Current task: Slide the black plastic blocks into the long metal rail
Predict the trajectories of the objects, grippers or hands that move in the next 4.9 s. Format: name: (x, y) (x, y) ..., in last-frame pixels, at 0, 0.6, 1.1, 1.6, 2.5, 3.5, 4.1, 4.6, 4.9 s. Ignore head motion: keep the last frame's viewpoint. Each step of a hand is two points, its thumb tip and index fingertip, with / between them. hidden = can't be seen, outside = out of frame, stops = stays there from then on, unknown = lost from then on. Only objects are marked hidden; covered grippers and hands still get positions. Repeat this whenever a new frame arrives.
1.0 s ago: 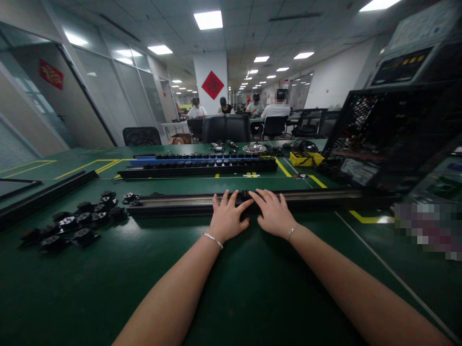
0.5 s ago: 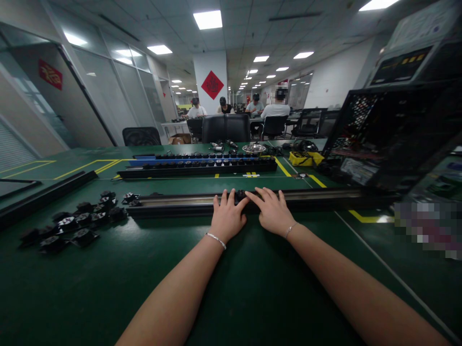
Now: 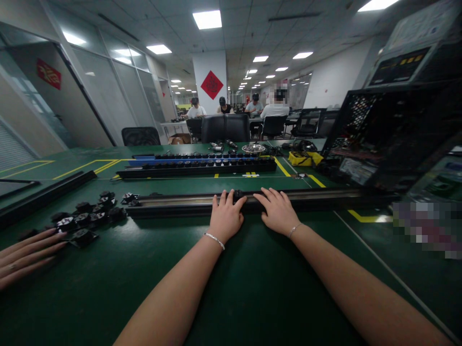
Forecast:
black plastic block: (238, 194) (229, 196) (229, 196) (221, 196) (205, 197) (177, 197) (161, 199) (156, 199) (151, 198)
left hand: (241, 213)/(246, 198) (235, 212)/(237, 198) (233, 213)/(236, 196) (225, 213)/(229, 196) (209, 213)/(214, 197) (189, 212)/(186, 199) (171, 205)/(173, 200) (165, 203)/(165, 200) (159, 203)/(162, 199)

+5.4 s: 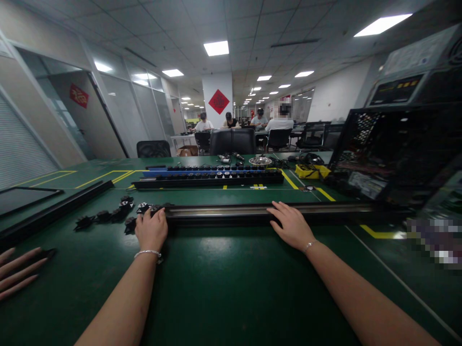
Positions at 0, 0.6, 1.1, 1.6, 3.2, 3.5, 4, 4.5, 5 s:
black plastic block: (155, 210) (148, 210) (143, 208) hidden (136, 224) stops
black plastic block: hidden hidden hidden hidden (381, 205) (380, 205) (380, 205) (382, 206) (369, 205)
left hand: (163, 211)/(162, 208) (154, 209)/(154, 208) (150, 208)/(151, 207) unknown
right hand: (272, 220)/(267, 209) (273, 220)/(268, 209) (274, 220)/(269, 209) (275, 220)/(269, 209) (364, 202)/(396, 199) (365, 202)/(390, 200) (365, 203)/(387, 201) (375, 203)/(382, 206) (360, 202)/(369, 205)

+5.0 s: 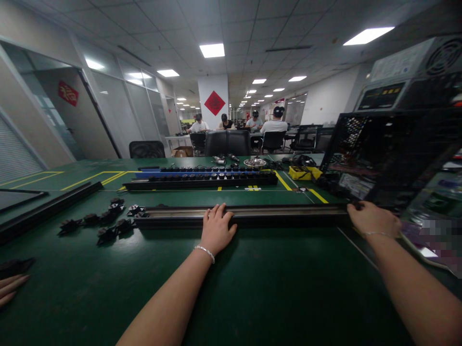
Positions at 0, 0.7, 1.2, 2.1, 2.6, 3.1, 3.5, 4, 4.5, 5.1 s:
black plastic block: (357, 206) (337, 206) (322, 205) (303, 206) (293, 208) (283, 208) (281, 208) (264, 208) (254, 209) (245, 209)
right hand: (349, 203)/(357, 206) (330, 204)/(337, 207) (317, 205)/(324, 212) (303, 209)/(306, 210) (299, 211)/(296, 210) (290, 211)/(285, 211) (287, 211)/(283, 211) (273, 215)/(266, 210) (263, 218)/(258, 207) (255, 222)/(250, 206)

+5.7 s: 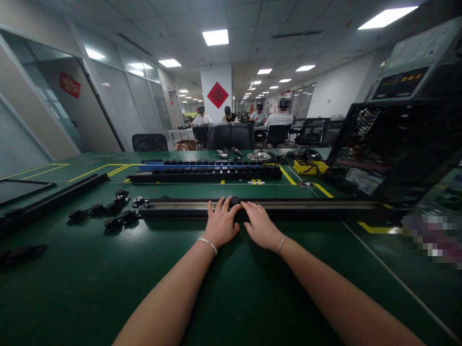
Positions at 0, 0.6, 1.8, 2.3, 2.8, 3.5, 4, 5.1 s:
black plastic block: (235, 202) (233, 202) (211, 202) (192, 202) (182, 202) (166, 203) (152, 203) (133, 208)
left hand: (237, 224)/(240, 206) (236, 221)/(242, 205) (221, 220)/(219, 202) (199, 221)/(199, 202) (190, 220)/(191, 202) (175, 220)/(175, 202) (160, 219)/(160, 202) (147, 218)/(138, 205)
right hand: (247, 223)/(241, 204) (255, 220)/(252, 204) (254, 217)/(252, 206) (254, 218)/(253, 207) (254, 217)/(253, 207) (255, 217)/(253, 206) (256, 217)/(253, 207) (251, 215)/(253, 208)

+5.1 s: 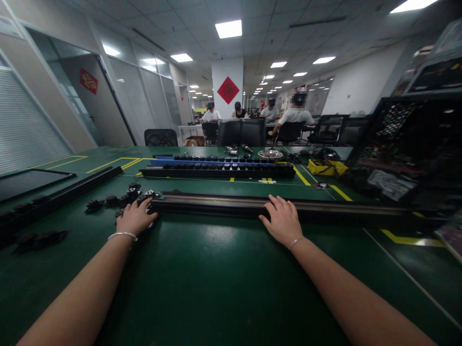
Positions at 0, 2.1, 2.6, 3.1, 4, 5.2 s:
black metal rail filled with blocks: (217, 172) (199, 171) (204, 168) (208, 188) (238, 208) (222, 206)
right hand: (262, 214)/(264, 208) (247, 178)/(245, 168) (255, 177)/(254, 165) (296, 203)/(287, 183) (336, 218)/(312, 200) (239, 208)/(234, 198)

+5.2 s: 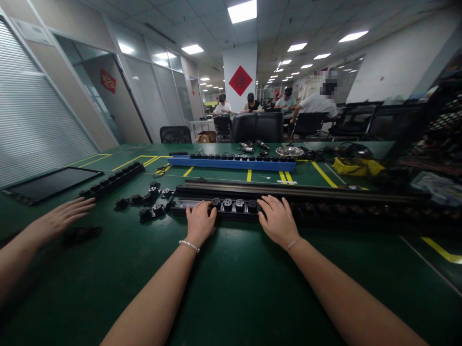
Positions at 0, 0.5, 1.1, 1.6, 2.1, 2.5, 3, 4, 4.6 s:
black plastic block: (216, 203) (216, 203) (219, 203) (217, 203) (215, 203) (205, 203) (202, 202) (179, 201) (173, 198)
left hand: (215, 210)/(213, 206) (214, 211)/(215, 206) (223, 218)/(224, 201) (221, 220)/(223, 200) (219, 218)/(222, 202) (212, 219)/(211, 202) (208, 210)/(209, 201) (185, 203)/(188, 199) (179, 201)/(180, 197)

